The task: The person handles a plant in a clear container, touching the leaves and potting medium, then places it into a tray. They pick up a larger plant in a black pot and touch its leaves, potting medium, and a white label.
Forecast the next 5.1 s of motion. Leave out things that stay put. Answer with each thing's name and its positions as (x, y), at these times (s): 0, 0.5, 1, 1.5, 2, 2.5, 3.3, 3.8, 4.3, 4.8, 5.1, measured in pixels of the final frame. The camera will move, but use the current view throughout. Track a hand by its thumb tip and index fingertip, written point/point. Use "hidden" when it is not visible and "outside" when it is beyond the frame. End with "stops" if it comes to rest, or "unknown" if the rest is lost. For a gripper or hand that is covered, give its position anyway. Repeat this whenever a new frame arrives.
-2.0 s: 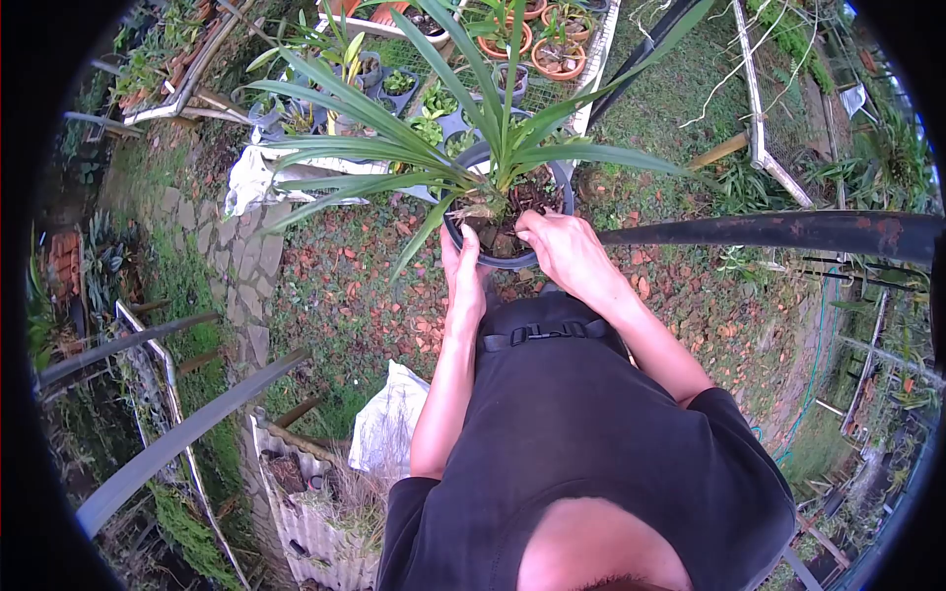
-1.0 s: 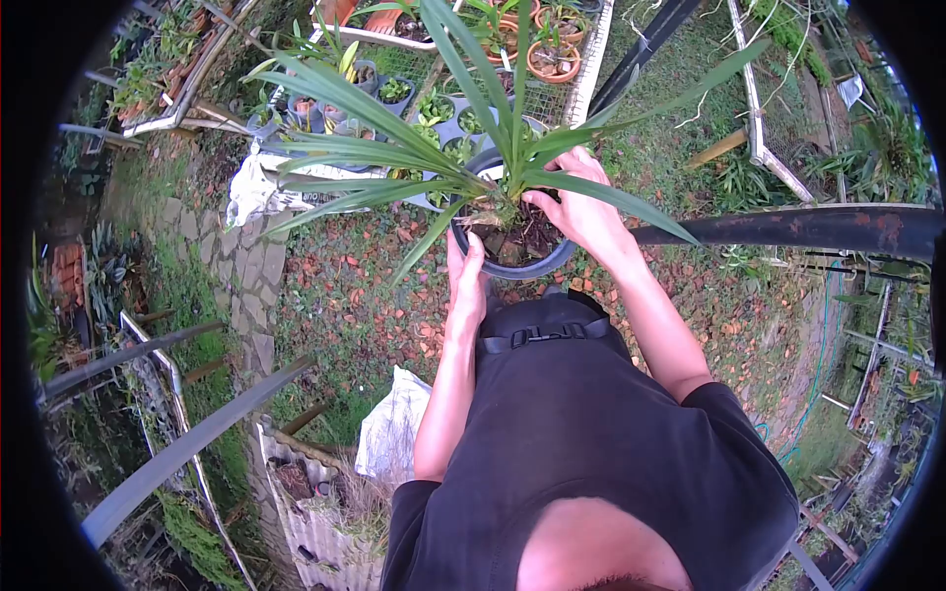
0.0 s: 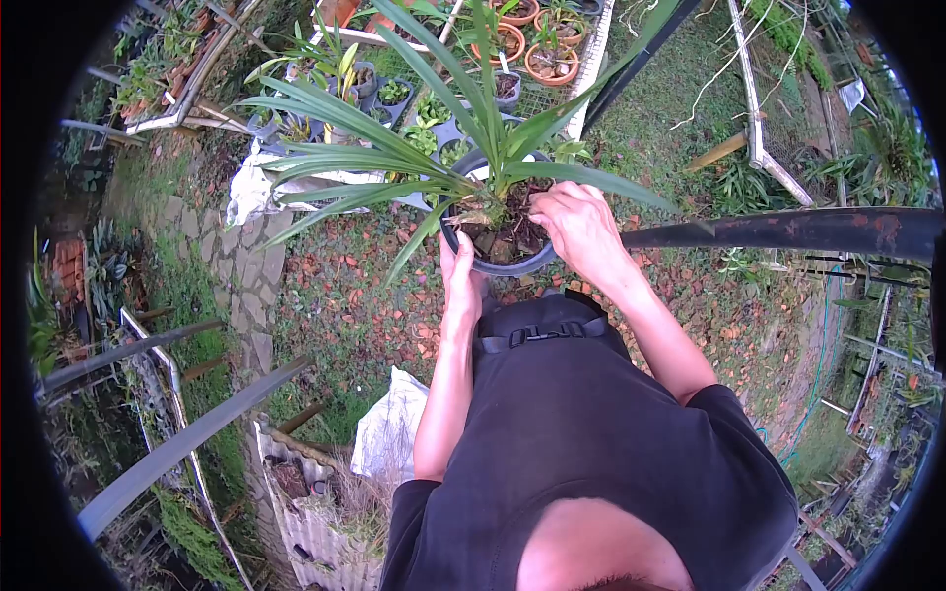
left hand: (459, 233)/(458, 214) (442, 238)/(452, 223) (462, 237)/(455, 214) (449, 237)/(451, 219) (446, 233)/(455, 217) (454, 235)/(449, 215) (457, 235)/(454, 215) (452, 237)/(448, 217) (448, 242)/(448, 220) (453, 247)/(435, 226) (453, 248)/(436, 226)
right hand: (541, 221)/(542, 213) (597, 221)/(606, 211) (536, 196)/(536, 184) (578, 199)/(575, 193) (550, 220)/(560, 206) (549, 199)/(556, 188) (534, 227)/(533, 214) (559, 227)/(557, 208) (564, 213)/(570, 211) (541, 248)/(549, 248) (547, 241)/(550, 241)

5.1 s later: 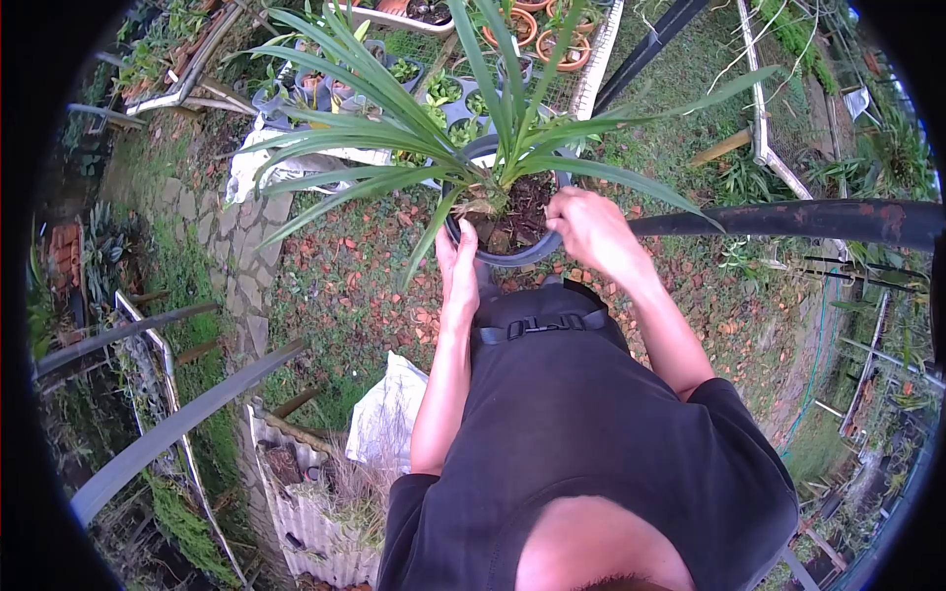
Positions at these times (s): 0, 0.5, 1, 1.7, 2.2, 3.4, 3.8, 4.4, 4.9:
long-leaved plant in black pot: (503, 197) (504, 196) (507, 194) (507, 193) (505, 193) (434, 173) (437, 165) (454, 170) (452, 174)
white plant label: (486, 160) (487, 158) (489, 157) (489, 156) hidden hidden hidden (437, 141) (431, 144)
left hand: (463, 222)/(445, 201) (456, 219)/(443, 200) (461, 219)/(441, 200) (461, 217)/(440, 196) (461, 215)/(446, 197) (390, 201)/(382, 189) (392, 194)/(385, 182) (410, 198)/(395, 183) (410, 202)/(400, 192)
right hand: (560, 218)/(562, 218) (571, 188)/(570, 173) (568, 198)/(567, 179) (568, 180)/(568, 171) (549, 188)/(554, 179) (488, 161)/(495, 148) (547, 140)/(545, 133) (506, 165)/(505, 144) (510, 154)/(514, 146)

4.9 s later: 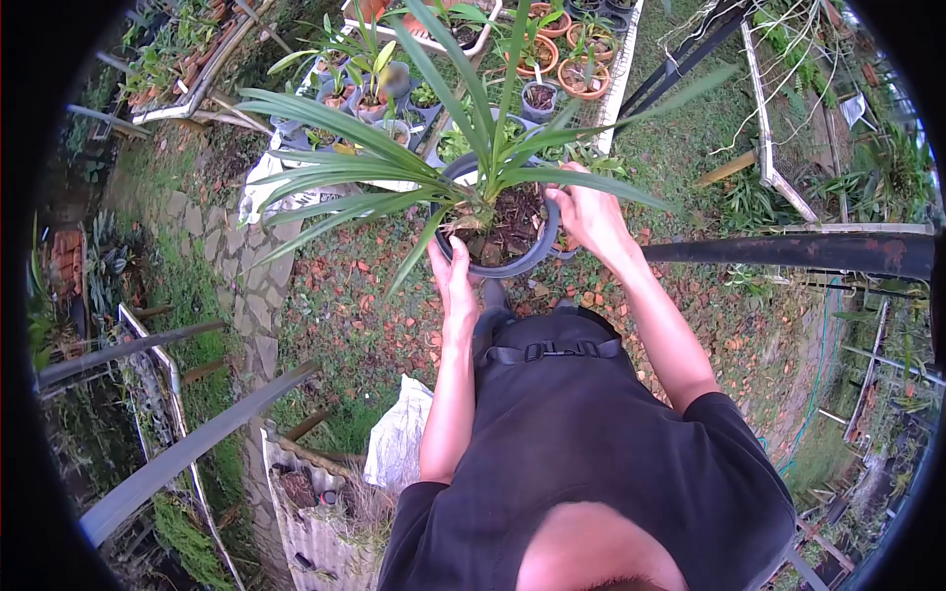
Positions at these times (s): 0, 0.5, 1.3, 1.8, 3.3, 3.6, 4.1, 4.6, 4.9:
long-leaved plant in black pot: (492, 208) (497, 208) (493, 214) (520, 230) (585, 281) (562, 293) (520, 302) (523, 317) (520, 317)
white plant label: (471, 177) (476, 177) (474, 182) (539, 194) hidden hidden hidden hidden hidden
left hand: (453, 238)/(436, 224) (457, 238)/(440, 220) (449, 244)/(436, 226) (447, 234)/(471, 224) (538, 305)/(548, 284) (501, 307)/(515, 286) (461, 313)/(471, 298) (467, 323)/(471, 309) (463, 320)/(467, 309)
right hand: (554, 193)/(557, 185) (549, 201)/(548, 183) (605, 226)/(611, 215) (557, 199)/(546, 192) (656, 239)/(651, 224) (628, 235)/(631, 220) (591, 304)/(583, 287) (581, 327)/(574, 303) (576, 333)/(571, 310)

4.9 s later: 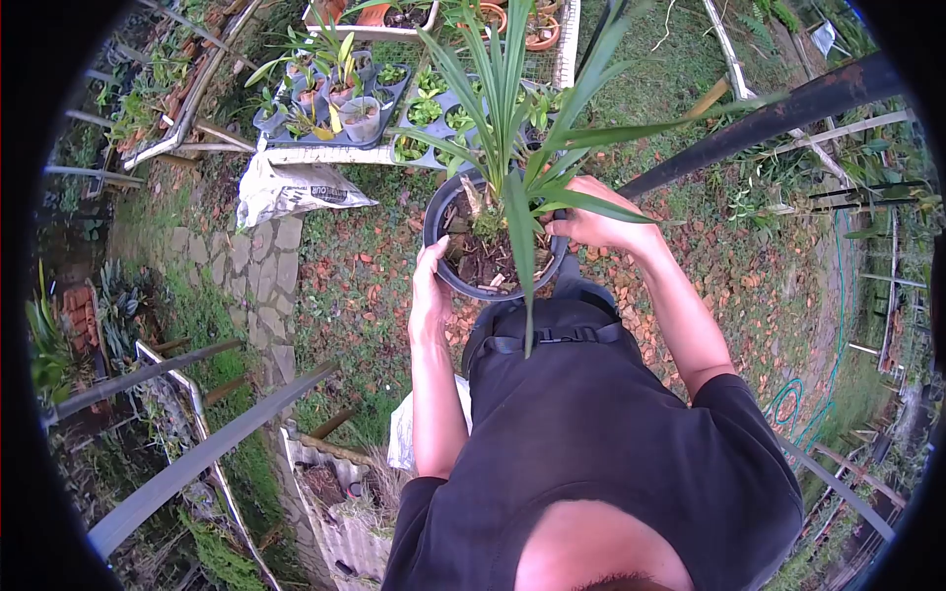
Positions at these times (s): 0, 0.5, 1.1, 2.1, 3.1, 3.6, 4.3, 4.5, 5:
long-leaved plant in black pot: (497, 229) (502, 235) (494, 226) (495, 226) (492, 228) (489, 226) (494, 236) (495, 234) (471, 243)
left hand: (438, 238)/(444, 233) (442, 239)/(453, 236) (435, 239)/(445, 233) (439, 241)/(449, 235) (433, 245)/(442, 235) (429, 245)/(436, 236) (434, 251)/(443, 246) (428, 253)/(438, 245) (411, 255)/(432, 239)
right hand: (554, 230)/(544, 209) (557, 238)/(540, 211) (554, 198)/(551, 190) (534, 218)/(534, 188) (537, 202)/(533, 183) (533, 206)/(528, 187) (536, 218)/(527, 204) (555, 206)/(547, 197) (557, 216)/(564, 206)

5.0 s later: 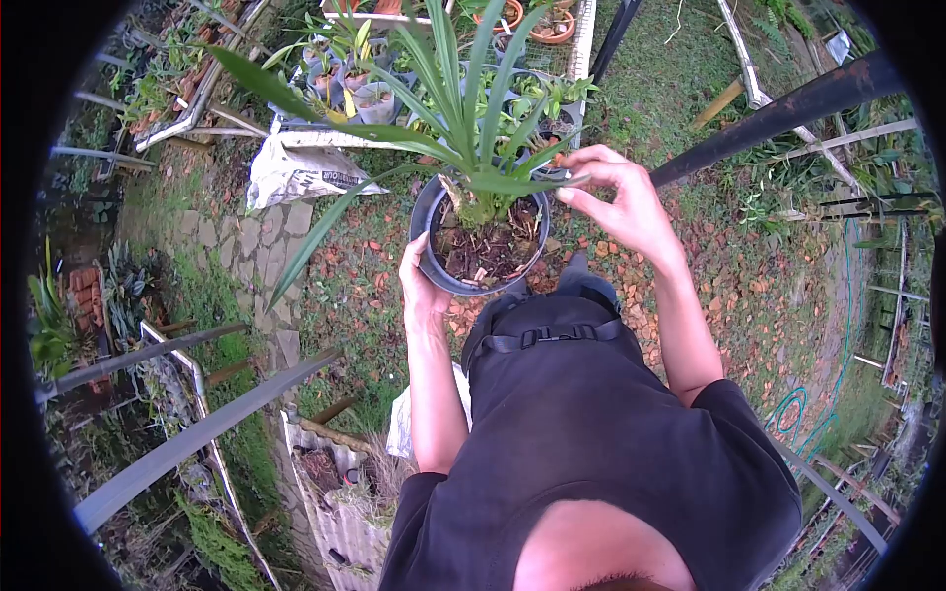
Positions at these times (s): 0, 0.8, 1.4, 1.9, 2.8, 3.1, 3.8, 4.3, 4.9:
long-leaved plant in black pot: (479, 225) (475, 240) (486, 260) (482, 269) (478, 254) (474, 255) (478, 256) (471, 256) (469, 261)
white plant label: (550, 176) (531, 208) (479, 195) (454, 250) hidden hidden (463, 236) (458, 236) (450, 244)
left hand: (418, 234)/(439, 220) (407, 226)/(422, 215) (418, 227)/(440, 215) (414, 233)/(441, 219) (399, 241)/(425, 225) (410, 236)/(441, 219) (428, 233)/(460, 221) (429, 237)/(462, 228) (417, 243)/(446, 233)
right hand: (565, 196)/(572, 187) (555, 217)/(549, 184) (501, 195)/(500, 186) (512, 215)/(506, 200) (521, 232)/(507, 214) (519, 224)/(516, 213) (521, 207)/(517, 202) (512, 242)/(510, 226) (533, 211)/(530, 199)

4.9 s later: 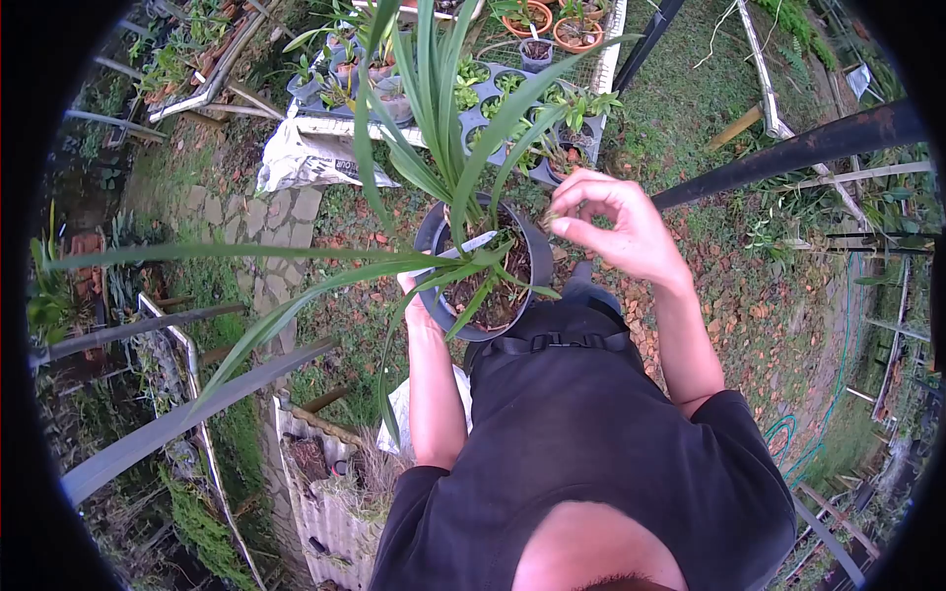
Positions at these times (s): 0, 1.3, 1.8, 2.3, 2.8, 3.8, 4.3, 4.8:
long-leaved plant in black pot: (482, 267) (480, 258) (475, 270) (488, 256) (500, 233) (507, 214) (498, 208) (493, 203)
white plant label: (464, 248) (470, 237) (464, 255) (483, 224) (498, 190) (547, 177) (528, 168) (512, 156)
left hand: (432, 245)/(461, 236) (411, 244)/(441, 232) (402, 246)/(434, 233) (422, 242)/(444, 228) (434, 229)/(455, 224) (483, 245)/(436, 217) (464, 239)/(421, 220) (468, 240)/(425, 211)
right hand: (557, 227)/(555, 215) (561, 206)/(556, 196) (542, 246)/(536, 226) (530, 250)/(521, 221) (543, 232)/(540, 198) (517, 205)/(516, 199) (544, 213)/(546, 208) (538, 202)/(533, 192)

